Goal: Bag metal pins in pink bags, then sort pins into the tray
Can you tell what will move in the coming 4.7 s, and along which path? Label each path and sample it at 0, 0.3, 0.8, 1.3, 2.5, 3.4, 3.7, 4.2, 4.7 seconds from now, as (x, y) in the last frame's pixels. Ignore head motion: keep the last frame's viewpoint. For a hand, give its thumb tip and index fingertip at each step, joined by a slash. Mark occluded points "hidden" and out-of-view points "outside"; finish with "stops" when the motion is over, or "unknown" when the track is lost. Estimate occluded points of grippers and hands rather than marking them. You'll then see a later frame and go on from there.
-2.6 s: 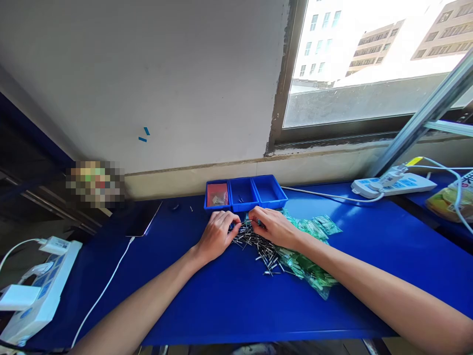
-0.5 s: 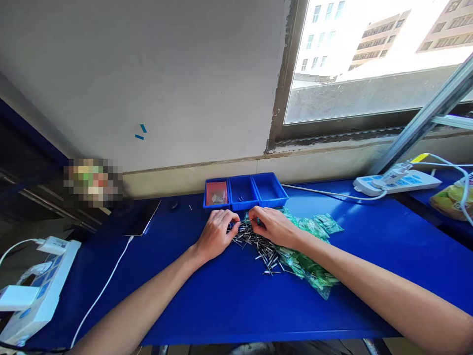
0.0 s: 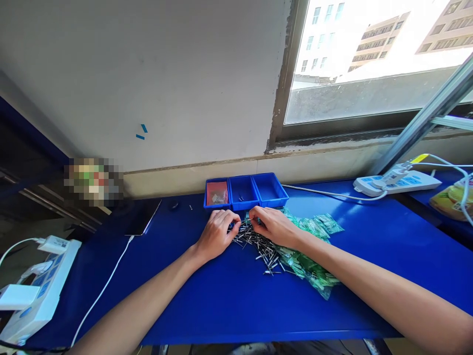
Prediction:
thin metal pin: (245, 219) (245, 219) (245, 219) (245, 219) (245, 219) (246, 219) (245, 218) (244, 219) (257, 203)
right hand: (253, 222)/(252, 222) (253, 220)/(251, 220) (253, 221)/(250, 221) (252, 221)/(249, 222) (251, 221)/(249, 221) (252, 223)/(251, 223) (251, 221)/(249, 219) (252, 221)/(252, 222) (261, 205)/(263, 210)

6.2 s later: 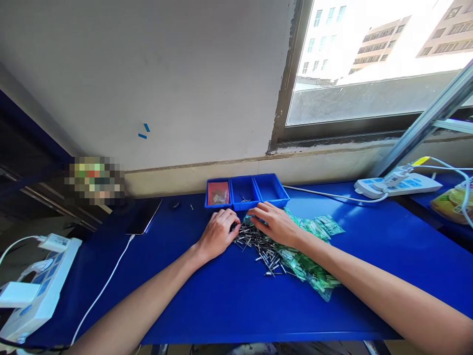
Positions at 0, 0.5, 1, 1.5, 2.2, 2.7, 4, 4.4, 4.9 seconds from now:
right hand: (252, 219)/(247, 216) (250, 221)/(254, 225) (250, 223)/(244, 221) (251, 223)/(246, 223) (251, 222)/(249, 222) (252, 221)/(249, 220) (253, 222)/(253, 223) stops

